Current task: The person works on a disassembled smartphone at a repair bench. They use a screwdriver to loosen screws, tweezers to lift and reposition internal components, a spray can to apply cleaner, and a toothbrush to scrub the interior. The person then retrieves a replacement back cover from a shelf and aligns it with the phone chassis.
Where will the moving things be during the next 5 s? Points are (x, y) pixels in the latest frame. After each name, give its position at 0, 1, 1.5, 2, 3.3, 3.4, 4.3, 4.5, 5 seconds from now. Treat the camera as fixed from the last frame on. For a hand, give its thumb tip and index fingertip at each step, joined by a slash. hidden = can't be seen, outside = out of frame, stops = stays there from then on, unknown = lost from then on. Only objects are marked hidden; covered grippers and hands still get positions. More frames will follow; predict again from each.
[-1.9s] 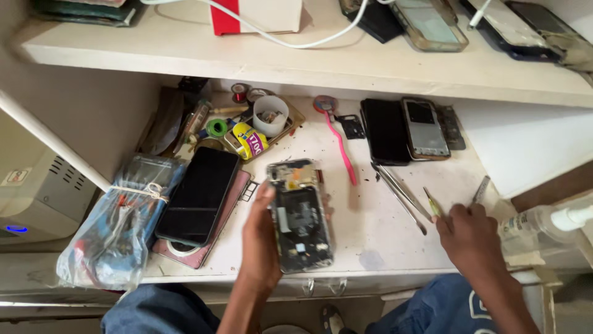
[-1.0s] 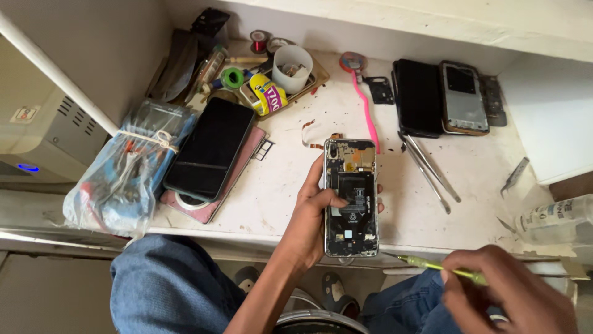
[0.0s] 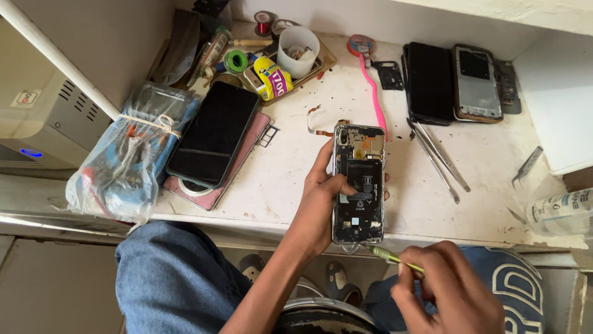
opened smartphone with exposed battery: (359, 185) (353, 174) (349, 175) (349, 178) (373, 196) (370, 196) (363, 186) stops
yellow-green precision screwdriver: (393, 258) (376, 236) (373, 237) (378, 242) (369, 254) (368, 254) (369, 250) (376, 253) (379, 256)
left hand: (350, 191)/(349, 133) (346, 177)/(342, 130) (343, 178)/(340, 127) (340, 183)/(343, 132) (360, 164)/(361, 169) (357, 163)/(359, 169) (345, 155)/(352, 157) stops
right hand: (404, 272)/(408, 258) (386, 238)/(393, 233) (381, 247)/(388, 238) (374, 252)/(386, 220) (372, 266)/(367, 234) (372, 266)/(371, 245) (379, 272)/(372, 260) (389, 273)/(383, 251) (373, 277)/(385, 255)

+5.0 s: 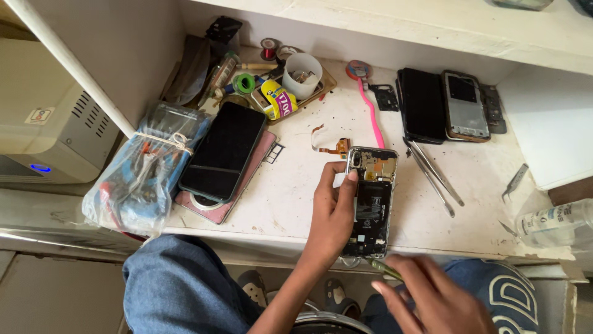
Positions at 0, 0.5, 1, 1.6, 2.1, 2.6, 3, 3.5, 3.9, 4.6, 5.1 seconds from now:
yellow-green precision screwdriver: (388, 270) (386, 270) (390, 274) (384, 270) (362, 267) (448, 227) (428, 175) (404, 179) (421, 172) (396, 162) (399, 155)
right hand: (384, 291)/(394, 269) (387, 283)/(399, 280) (384, 292)/(405, 263) (388, 282)/(400, 272) (364, 282)/(375, 270) (434, 233)/(428, 218) (426, 179)/(421, 173) (425, 188)/(413, 181) (422, 181)/(422, 163) (401, 166)/(412, 159) (393, 170)/(404, 158)

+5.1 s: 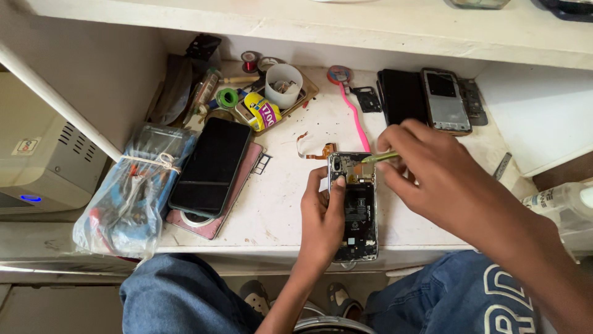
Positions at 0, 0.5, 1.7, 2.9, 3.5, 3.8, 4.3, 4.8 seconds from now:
yellow-green precision screwdriver: (383, 157) (376, 157) (379, 152) (377, 154) (377, 154) (379, 154) (391, 153) (395, 164)
left hand: (341, 179)/(344, 177) (344, 180)/(346, 178) (344, 178)/(343, 175) (344, 177)/(344, 177) (341, 176)/(343, 179) (344, 177)/(344, 182) (344, 179)/(344, 180) (342, 185)/(348, 161)
right hand: (378, 172)/(387, 159) (384, 155)/(388, 147) (385, 161)/(374, 149) (385, 153)/(400, 150) (384, 144)/(390, 140) (384, 146)/(395, 144) (378, 157)/(387, 139) (392, 173)/(393, 164)

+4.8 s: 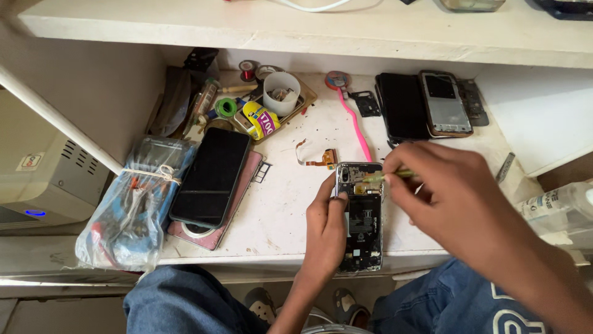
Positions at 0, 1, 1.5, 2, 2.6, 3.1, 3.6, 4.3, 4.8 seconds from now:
yellow-green precision screwdriver: (394, 175) (383, 166) (395, 157) (410, 155) (426, 170) (425, 168) (415, 163) (424, 150) (431, 146)
right hand: (391, 185)/(392, 175) (380, 172)/(380, 159) (402, 155)/(395, 161) (415, 157)/(415, 160) (431, 179)/(431, 167) (432, 175)/(429, 160) (421, 175)/(416, 161) (426, 151)/(421, 146) (437, 136)/(429, 146)

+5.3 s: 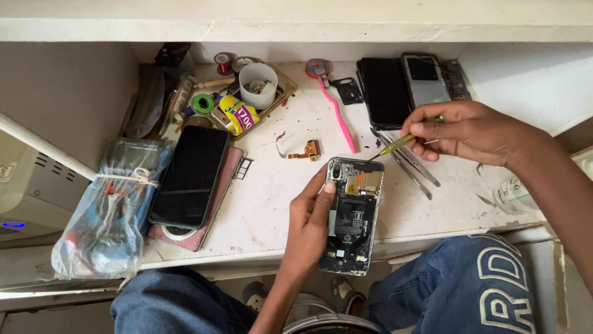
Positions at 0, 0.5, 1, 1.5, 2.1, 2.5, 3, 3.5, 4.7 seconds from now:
opened smartphone with exposed battery: (352, 216) (351, 215) (348, 213) (348, 213) (349, 213) (348, 213) (348, 211) (347, 211) (338, 218)
yellow-green precision screwdriver: (406, 138) (404, 129) (448, 136) (442, 175) (394, 182) stops
small black plastic motherboard cover: hidden hidden hidden hidden hidden (354, 161) (360, 162) (388, 146) hidden
left hand: (332, 185)/(336, 162) (332, 184)/(337, 163) (329, 182)/(336, 163) (329, 181)/(334, 158) (332, 183)/(337, 161) (328, 181)/(332, 160) (322, 179)/(322, 156) (322, 178)/(328, 158) (316, 182)/(329, 174)
right hand: (417, 128)/(405, 139) (419, 119)/(408, 127) (460, 137)/(451, 138) (445, 182)/(445, 179) (364, 182)/(362, 154) (364, 177)/(361, 160) (365, 175)/(363, 157) (404, 163)/(404, 150) (356, 211)/(363, 195)

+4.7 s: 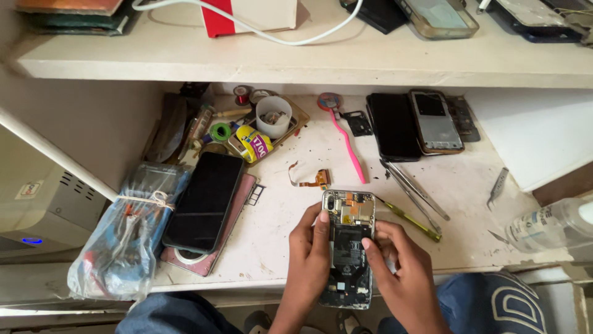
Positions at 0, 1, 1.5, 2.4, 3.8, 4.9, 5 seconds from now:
double-ended metal spudger: (413, 199) (405, 184) (429, 184) (441, 200) (433, 204) (442, 213) (430, 217)
left hand: (326, 213)/(339, 205) (342, 224)/(338, 204) (343, 222)/(340, 204) (336, 217)/(337, 203) stops
right hand: (366, 243)/(373, 227) (419, 205)/(425, 199) (436, 203)/(440, 200) (459, 195)/(442, 197) (439, 206)/(425, 199) (449, 198)/(439, 213) (428, 200)/(421, 214)

